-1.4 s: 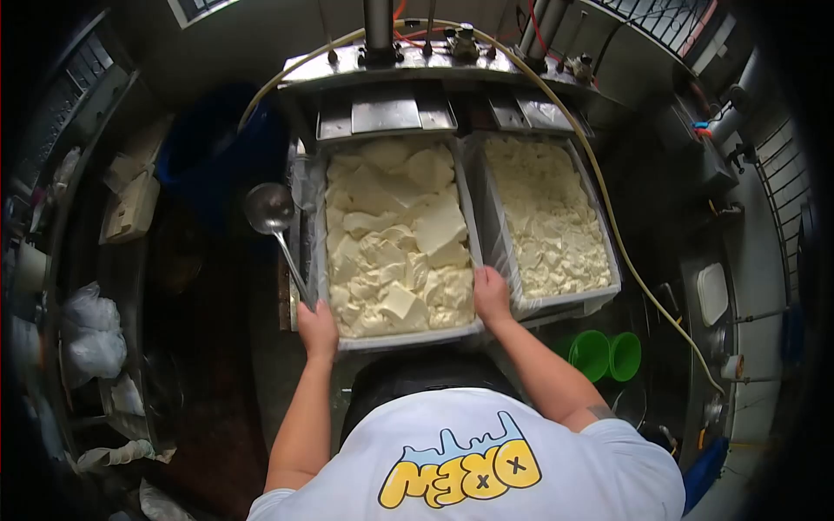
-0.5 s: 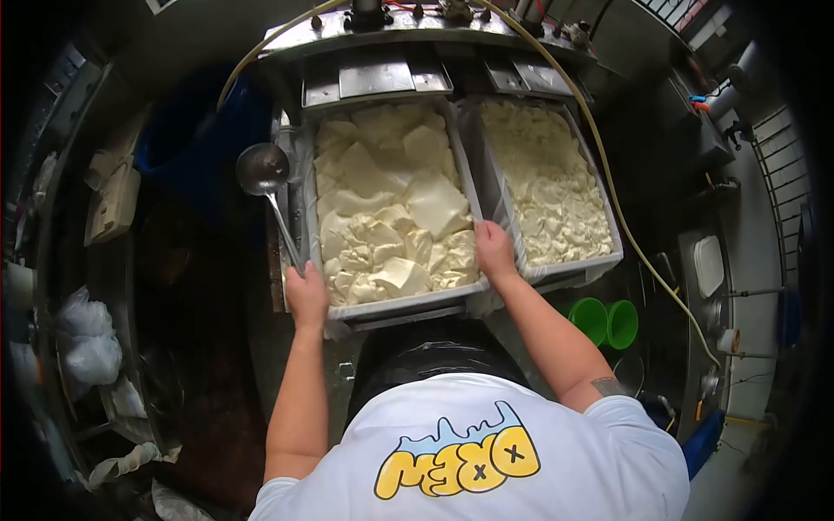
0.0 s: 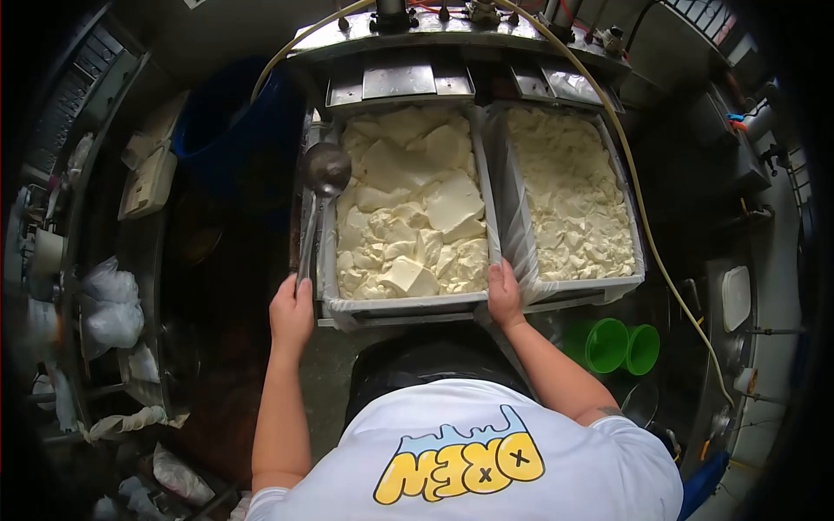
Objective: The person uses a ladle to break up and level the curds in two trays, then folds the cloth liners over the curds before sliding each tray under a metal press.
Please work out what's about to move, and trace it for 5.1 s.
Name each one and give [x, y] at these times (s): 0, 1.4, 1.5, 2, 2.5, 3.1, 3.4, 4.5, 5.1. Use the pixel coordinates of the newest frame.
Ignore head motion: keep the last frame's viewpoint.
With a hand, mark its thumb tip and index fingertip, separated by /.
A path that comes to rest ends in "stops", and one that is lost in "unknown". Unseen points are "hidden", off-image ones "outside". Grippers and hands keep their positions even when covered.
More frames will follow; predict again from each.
metal ladle: [321, 199] [337, 266] [327, 243] [321, 268] [400, 270] [475, 225] [544, 190] [410, 236] [414, 235]
left hand: [305, 277]/[303, 275] [258, 302]/[262, 292] [252, 293]/[254, 283] [253, 319]/[253, 313] [333, 324]/[332, 335] [394, 287]/[391, 298] [496, 232]/[481, 232] [335, 294]/[334, 287] [348, 299]/[346, 291]

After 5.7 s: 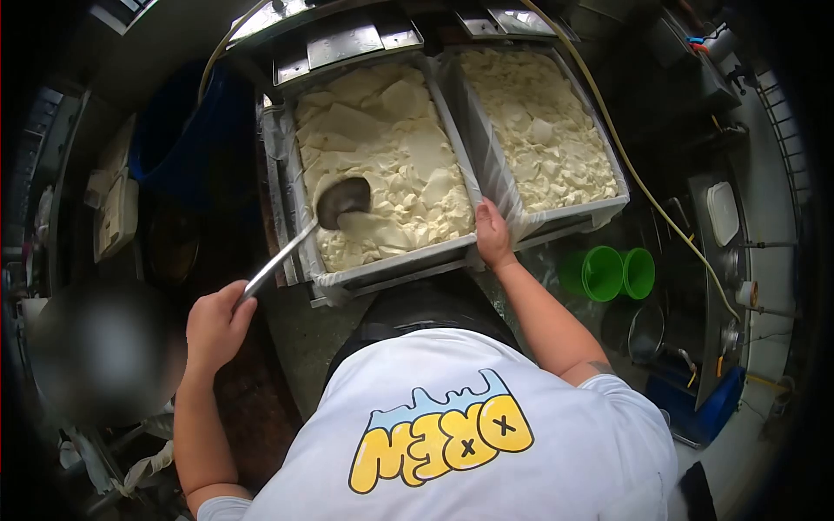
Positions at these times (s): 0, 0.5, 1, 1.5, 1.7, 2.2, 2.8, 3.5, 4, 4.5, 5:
metal ladle: [314, 225] [405, 210] [296, 249] [323, 194] [321, 171] [343, 123] [374, 92] [355, 97] [383, 98] [387, 120] [296, 130]
left hand: [257, 304]/[255, 292] [347, 289]/[343, 283] [234, 326]/[230, 316] [287, 276]/[286, 274] [306, 259]/[306, 264] [340, 185]/[338, 201] [372, 136]/[372, 145] [361, 143]/[363, 151] [373, 135]/[374, 146] [371, 173]/[367, 182] [304, 186]/[305, 194]
right hand: [480, 202]/[481, 195] [485, 201]/[480, 194] [482, 201]/[478, 195] [482, 202]/[480, 195] [481, 203]/[479, 195] [480, 204]/[480, 196] [479, 204]/[480, 196] [478, 203]/[479, 195] [479, 203]/[485, 185] [474, 204]/[483, 185] [471, 188]/[479, 173]

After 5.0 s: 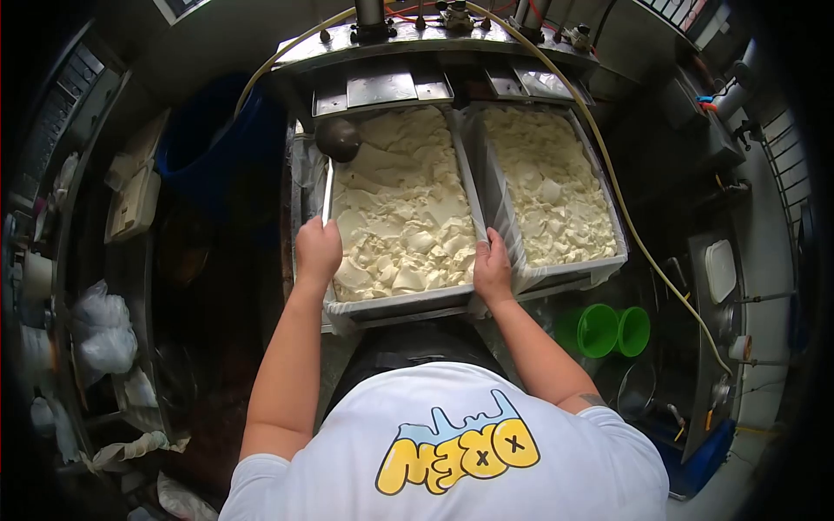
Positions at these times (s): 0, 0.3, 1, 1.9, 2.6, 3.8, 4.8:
metal ladle: [331, 164] [377, 156] [324, 151] [315, 197] [319, 282] [352, 164] [387, 163]
left hand: [331, 217]/[330, 225] [371, 187]/[371, 197] [310, 207]/[301, 200] [285, 258]/[284, 250] [267, 350]/[268, 341] [340, 209]/[334, 212] [368, 201]/[364, 207]

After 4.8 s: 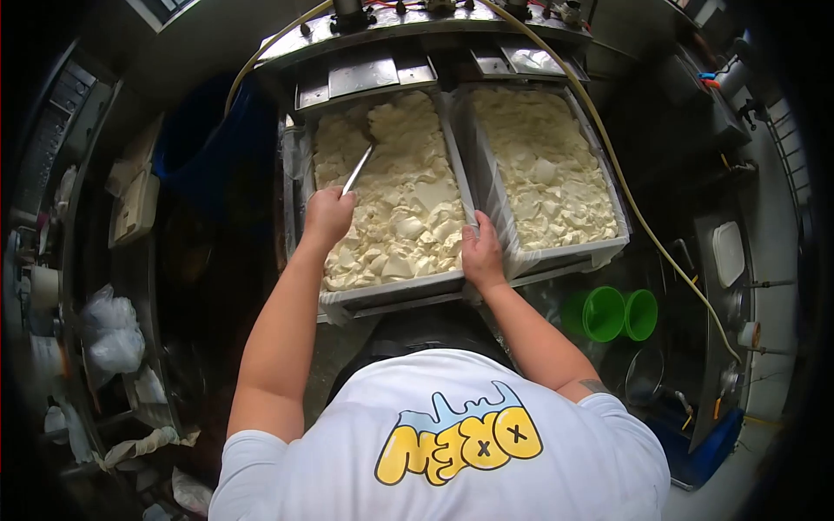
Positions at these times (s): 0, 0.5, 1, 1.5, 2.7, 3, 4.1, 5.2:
metal ladle: [369, 151] [371, 210] [337, 254] [364, 213] [386, 164] [393, 212] [549, 186] [531, 151]
left hand: [351, 190]/[348, 196] [324, 274]/[325, 276] [284, 319]/[285, 309] [315, 273]/[314, 265] [343, 205]/[338, 213] [354, 283]/[346, 284] [489, 209]/[482, 206] [491, 194]/[481, 189]
right hand: [467, 225]/[479, 209] [468, 223]/[478, 208] [472, 222]/[479, 211] [474, 221]/[482, 211] [499, 326]/[509, 313] [542, 335]/[550, 325] [611, 282]/[616, 276] [632, 230]/[637, 222]

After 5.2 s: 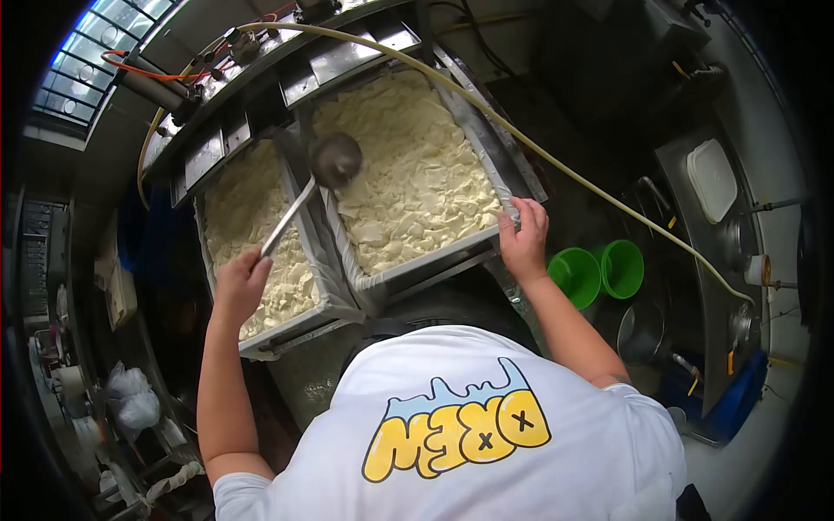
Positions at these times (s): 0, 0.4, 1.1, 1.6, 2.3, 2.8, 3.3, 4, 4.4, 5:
metal ladle: [311, 186] [353, 200] [417, 166] [394, 238] [383, 173] [316, 131] [350, 119] [340, 123] [345, 162] [416, 206]
left hand: [263, 261]/[262, 255] [313, 272]/[314, 282] [357, 225]/[355, 231] [316, 293]/[316, 285] [329, 236]/[334, 245] [300, 188]/[291, 172] [362, 156]/[361, 162] [357, 159]/[357, 169] [354, 225]/[359, 234] [251, 344]/[254, 348]
right hand: [504, 213]/[516, 198] [500, 212]/[512, 198] [510, 183]/[515, 173] [503, 178]/[506, 169] [498, 178]/[504, 170] [498, 178]/[504, 171] [496, 178]/[503, 171] [490, 185]/[496, 170] [491, 184]/[497, 170] [394, 233]/[395, 212]

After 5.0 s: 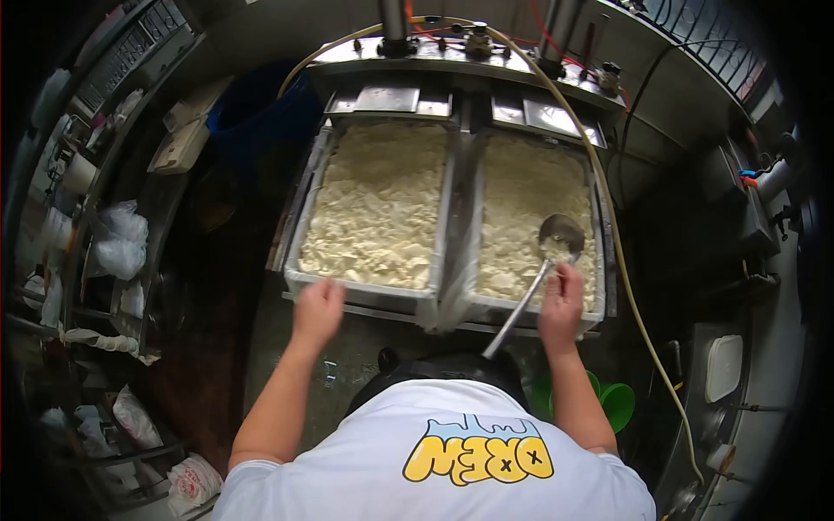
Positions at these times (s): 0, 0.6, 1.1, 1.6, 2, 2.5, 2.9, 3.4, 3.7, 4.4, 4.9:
left hand: [340, 283]/[334, 289] [300, 227]/[303, 239] [301, 229]/[303, 243] [297, 228]/[302, 242] [302, 226]/[304, 240] [301, 229]/[305, 246] [279, 257]/[291, 266] [325, 320]/[326, 322] [329, 321]/[331, 322] [318, 316]/[322, 319] [344, 312]/[341, 293]
right hand: [551, 274]/[557, 260] [435, 230]/[437, 232] [438, 228]/[439, 231] [436, 234]/[437, 241] [438, 226]/[440, 233] [438, 231]/[440, 240] [436, 252]/[439, 253] [360, 320]/[360, 314] [345, 306]/[346, 300] [356, 322]/[353, 305] [397, 324]/[401, 318]

